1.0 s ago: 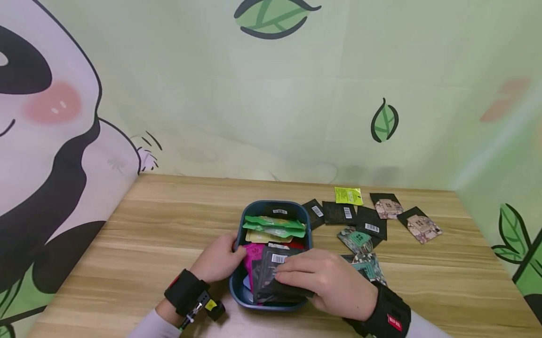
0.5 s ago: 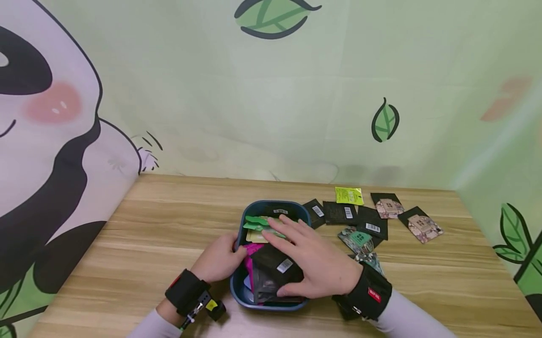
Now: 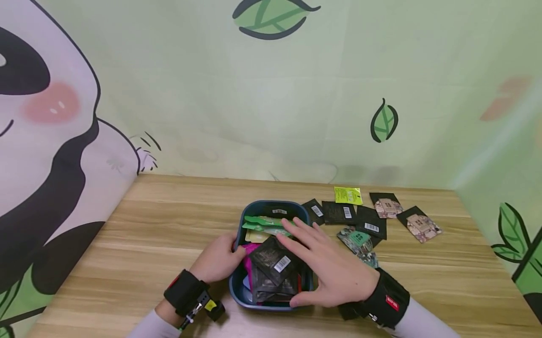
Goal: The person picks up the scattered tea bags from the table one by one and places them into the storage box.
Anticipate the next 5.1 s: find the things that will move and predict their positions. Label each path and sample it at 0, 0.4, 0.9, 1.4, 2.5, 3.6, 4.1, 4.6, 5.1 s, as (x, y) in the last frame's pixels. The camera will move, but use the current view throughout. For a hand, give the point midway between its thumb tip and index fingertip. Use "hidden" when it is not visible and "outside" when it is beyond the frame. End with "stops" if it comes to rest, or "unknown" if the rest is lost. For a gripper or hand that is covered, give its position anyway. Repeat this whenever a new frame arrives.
black tea bag with barcode: (349, 311) (349, 311) (349, 311) (352, 304) (341, 293) (291, 252) (273, 257) stops
right hand: (281, 259) (309, 266) (329, 289) (334, 298) (326, 285) (281, 244) (264, 249) (280, 251) (307, 258)

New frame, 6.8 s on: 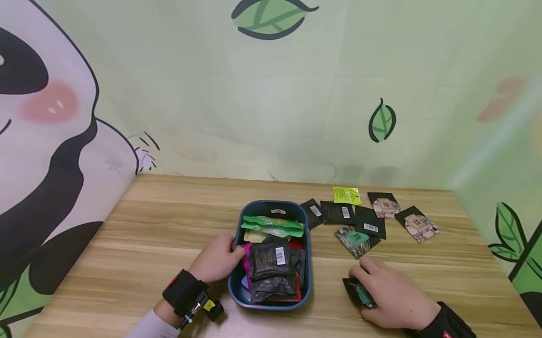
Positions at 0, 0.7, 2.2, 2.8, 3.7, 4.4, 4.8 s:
black and teal patterned tea bag: (361, 292) (330, 266) (282, 259) stops
right hand: (343, 284) (317, 259) (266, 252) (331, 225) (398, 214) (400, 224) (403, 228)

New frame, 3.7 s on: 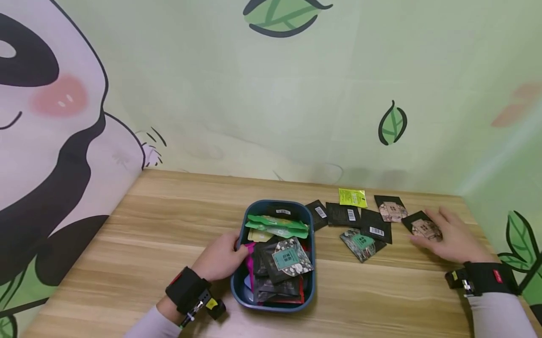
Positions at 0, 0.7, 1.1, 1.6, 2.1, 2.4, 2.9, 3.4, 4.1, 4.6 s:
black and pink patterned tea bag: (422, 226) (423, 228) (420, 231) (415, 224) (370, 223) (331, 228) (290, 242) (290, 258) stops
right hand: (405, 218) (407, 228) (410, 233) (406, 227) (362, 221) (325, 228) (287, 236) (278, 249) (332, 204) (361, 203)

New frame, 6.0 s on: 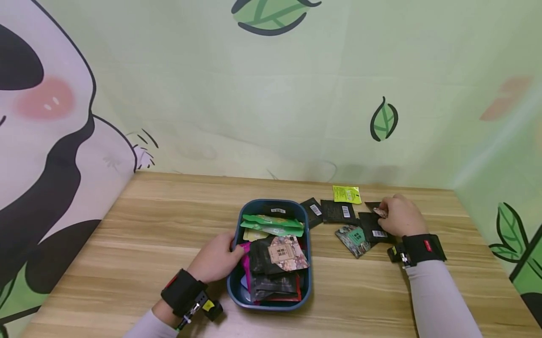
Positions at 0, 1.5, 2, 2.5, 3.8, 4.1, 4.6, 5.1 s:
black and pink patterned tea bag: (377, 208) (274, 252) (276, 248) stops
black tea bag with barcode: (373, 228) (373, 228) (373, 228) hidden (370, 226) (368, 224) (367, 224) (354, 212)
right hand: (369, 211) (271, 241) (286, 227) (336, 205) (360, 217) (361, 218) (361, 221) (342, 211)

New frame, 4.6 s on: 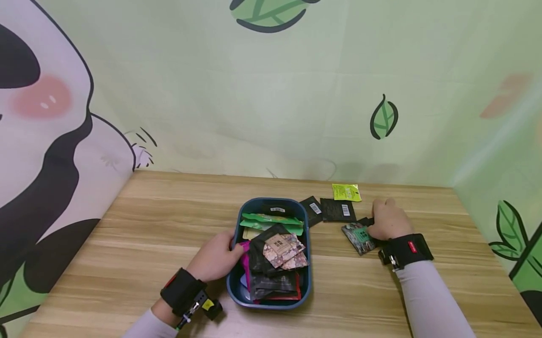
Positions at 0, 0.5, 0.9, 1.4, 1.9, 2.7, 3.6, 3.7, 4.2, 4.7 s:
black tea bag with barcode: (367, 223) (354, 211) (321, 224) (284, 245) (276, 252) (330, 279) stops
yellow-green tea bag: (346, 192) (346, 192) (346, 192) (346, 192) (346, 192) (346, 192) (346, 192) (346, 192) (338, 195) (337, 197)
right hand: (361, 219) (342, 209) (311, 221) (277, 240) (267, 246) (269, 231) (318, 192) (320, 192) (324, 193) (331, 195)

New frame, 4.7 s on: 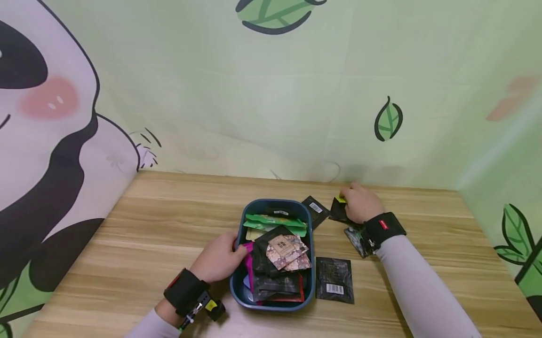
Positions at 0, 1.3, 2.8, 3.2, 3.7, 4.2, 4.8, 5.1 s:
yellow-green tea bag: (341, 199) (274, 223) (281, 212) stops
black tea bag with barcode: (339, 212) (339, 212) (341, 212) (341, 213) (339, 213) (334, 209) (303, 211) (286, 222)
right hand: (335, 197) (269, 216) (326, 202) (327, 207) (328, 210) (326, 206) (298, 208) (283, 218)

